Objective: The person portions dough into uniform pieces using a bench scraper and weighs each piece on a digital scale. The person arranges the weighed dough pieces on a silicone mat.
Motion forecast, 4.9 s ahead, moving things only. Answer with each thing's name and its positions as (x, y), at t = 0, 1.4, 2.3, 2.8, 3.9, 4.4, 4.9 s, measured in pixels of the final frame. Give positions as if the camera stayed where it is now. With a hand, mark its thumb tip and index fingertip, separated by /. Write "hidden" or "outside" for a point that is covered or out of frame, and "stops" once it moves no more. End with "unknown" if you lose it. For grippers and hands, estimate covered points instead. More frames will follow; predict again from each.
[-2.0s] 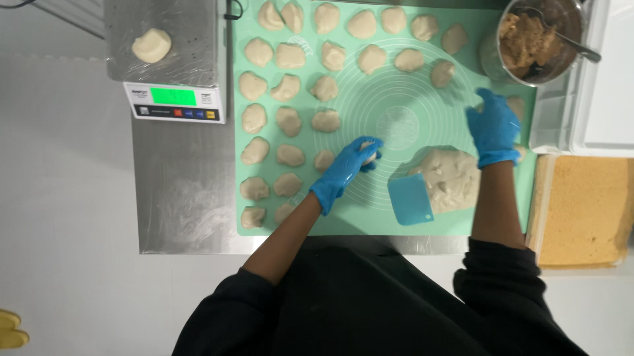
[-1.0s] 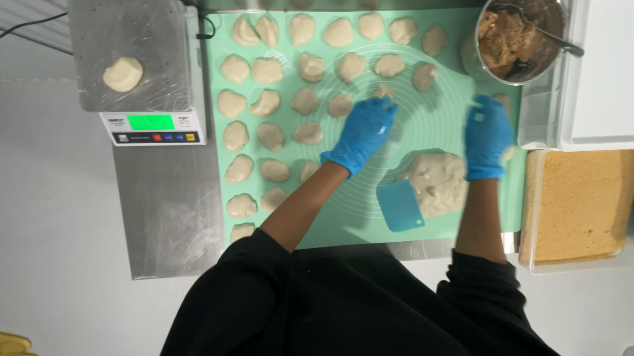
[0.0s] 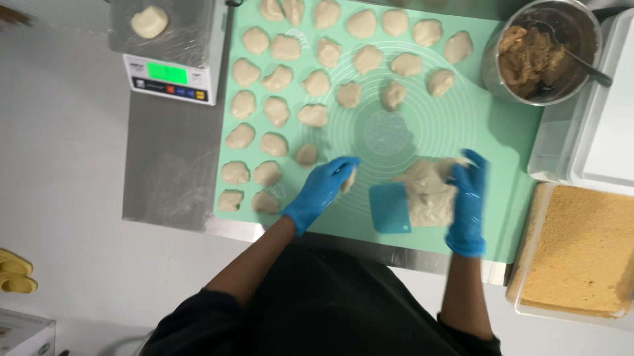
blue plastic bench scraper: (390, 208) (394, 207) (229, 65) (152, 6) (223, 184) (224, 176) (216, 110)
small dough piece: (349, 179) (296, 216) stops
small dough piece: (461, 163) hidden (301, 182) stops
small dough piece: (150, 22) hidden (171, 19) (110, 35) (151, 19) stops
left hand: (352, 168)/(360, 164) (307, 196)/(311, 190) (157, 34)/(149, 22) (101, 46)/(93, 35) (206, 145)/(219, 143) (199, 122)/(217, 122) (183, 126)/(198, 115)
right hand: (454, 173)/(458, 162) (363, 224)/(393, 216) (210, 95)/(213, 41) (142, 16)/outside (171, 154)/(163, 143) (171, 135)/(165, 124) (163, 65)/(173, 57)

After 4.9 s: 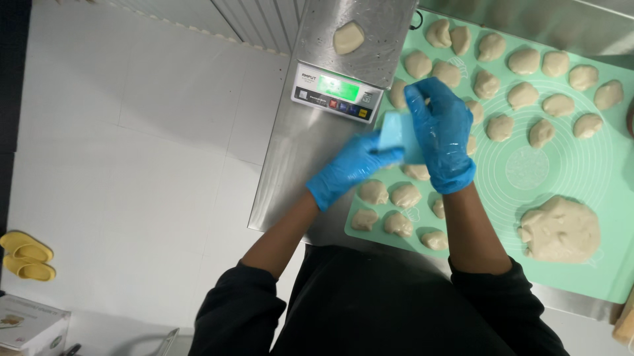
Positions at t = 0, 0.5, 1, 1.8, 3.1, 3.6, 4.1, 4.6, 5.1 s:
blue plastic bench scraper: (402, 137) (376, 48) (343, 37) (487, 132) (558, 236) outside (553, 240) (545, 214) (518, 227)
small dough piece: (348, 39) (344, 42) (347, 40) (352, 37) (443, 140) (466, 154) (484, 165) stops
small dough piece: hidden hidden hidden hidden hidden hidden hidden (536, 245) (504, 225)
left hand: (392, 155)/(396, 143) (333, 42)/(338, 29) (326, 49)/(323, 42) (266, 56)/(279, 42) (448, 144)/(436, 133) (486, 168)/(485, 154) (524, 243)/(546, 225) (523, 245)/(524, 233) (506, 219)/(504, 209)
right hand: (409, 97)/(413, 90) (388, 60)/(408, 4) (346, 56)/outside (494, 142)/(528, 105) (563, 248)/(601, 229) outside (553, 248)/(566, 234) (533, 228)/(550, 214) (518, 235)/(531, 222)

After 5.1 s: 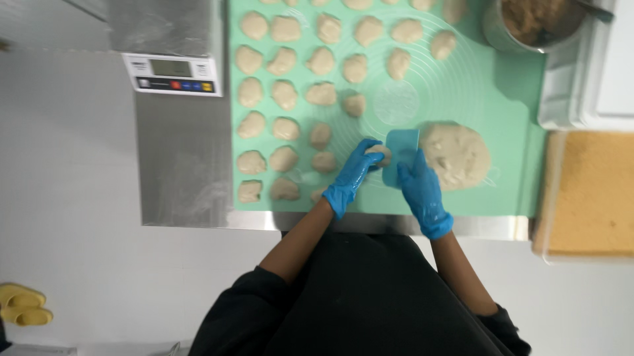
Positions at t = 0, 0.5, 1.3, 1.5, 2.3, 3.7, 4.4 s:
blue plastic bench scraper: (400, 155) (337, 96) outside outside (221, 33) (461, 175) outside
small dough piece: (378, 155) outside outside outside outside outside outside
left hand: (382, 150)/(385, 141) outside outside (173, 1)/outside (155, 59)/(158, 51) (237, 53)/(254, 38) outside
right hand: (399, 163)/(415, 147) (333, 110)/(338, 90) (217, 13)/outside outside (225, 4)/(223, 11) (462, 129)/(479, 121) outside

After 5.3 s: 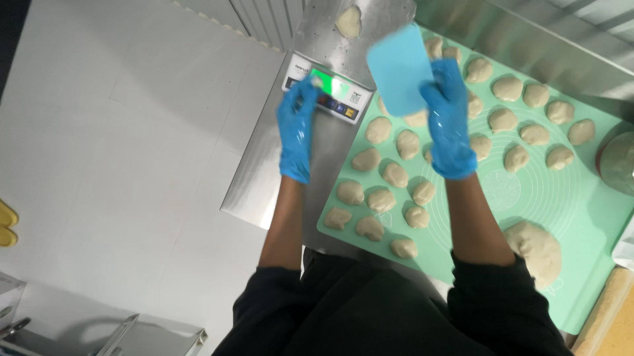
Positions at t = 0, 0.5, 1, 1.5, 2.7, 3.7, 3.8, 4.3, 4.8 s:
blue plastic bench scraper: (400, 71) (450, 261) (480, 292) (522, 299) (552, 291) (542, 296) (535, 296) (528, 258) (529, 258)
small dough piece: hidden hidden hidden hidden hidden (510, 278) (511, 277) (471, 219) (386, 57)
left hand: (317, 92)/(317, 83) (433, 205)/(438, 200) (467, 235)/(468, 230) (370, 43)/(367, 8) (513, 271)/(520, 253) (513, 277)/(512, 268) (518, 277)/(515, 266) (474, 212)/(475, 209) (383, 80)/(396, 48)
right hand: (424, 96)/(422, 78) (443, 219)/(447, 212) (492, 253)/(496, 251) (552, 276)/(552, 271) (557, 299)/(565, 293) (546, 299)/(555, 297) (539, 299)/(547, 297) (529, 262)/(534, 256) (532, 266)/(535, 262)

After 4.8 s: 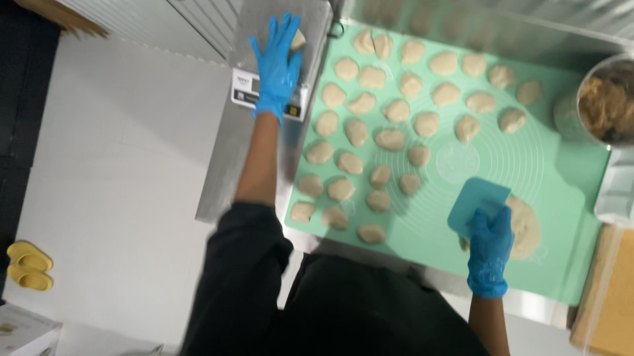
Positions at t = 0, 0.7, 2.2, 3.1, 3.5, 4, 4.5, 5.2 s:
blue plastic bench scraper: (477, 207) (406, 157) (477, 216) (532, 214) (541, 232) (509, 216) (477, 234) (457, 200)
left hand: (296, 60)/(296, 27) (317, 156)/(319, 149) (420, 178)/(417, 179) (452, 219)/(454, 216) (465, 231)/(460, 231) (448, 229)/(450, 227) (459, 228)/(453, 229) (284, 41)/(277, 39)
right hand: (480, 213)/(486, 210) (413, 173)/(425, 150) (480, 230)/(498, 208) (528, 236)/(567, 215) (538, 252)/(582, 232) (511, 237)/(543, 216) (478, 250)/(496, 225) (463, 218)/(482, 194)

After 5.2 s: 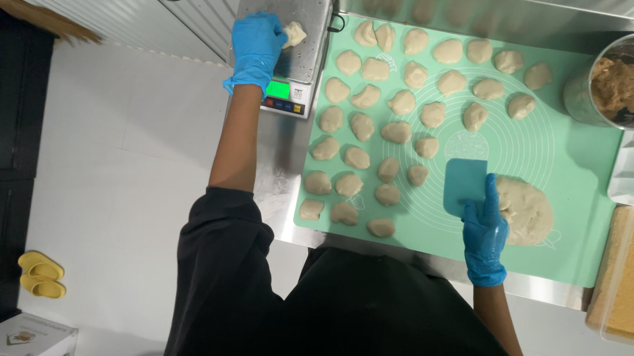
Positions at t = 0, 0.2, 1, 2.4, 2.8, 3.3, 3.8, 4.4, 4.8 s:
blue plastic bench scraper: (466, 187) (471, 193) (461, 183) (578, 248) (525, 205) (538, 176) (518, 195) (527, 205) (543, 202)
small dough piece: hidden hidden hidden hidden hidden (495, 195) (493, 200) (286, 44) (283, 42)
left hand: (283, 34)/(276, 32) (260, 70)/(258, 68) (247, 103)/(243, 94) (495, 152)/(486, 143) (506, 192)/(508, 186) (500, 204)/(501, 184) (504, 202)/(499, 202) (286, 28)/(280, 19) (259, 19)/(252, 6)
right hand: (472, 205)/(492, 180) (477, 209)/(498, 183) (468, 200)/(488, 172) (567, 257)/(608, 244) (528, 218)/(550, 206) (532, 186)/(556, 176) (511, 209)/(527, 198) (521, 217)/(538, 203) (533, 214)/(551, 201)

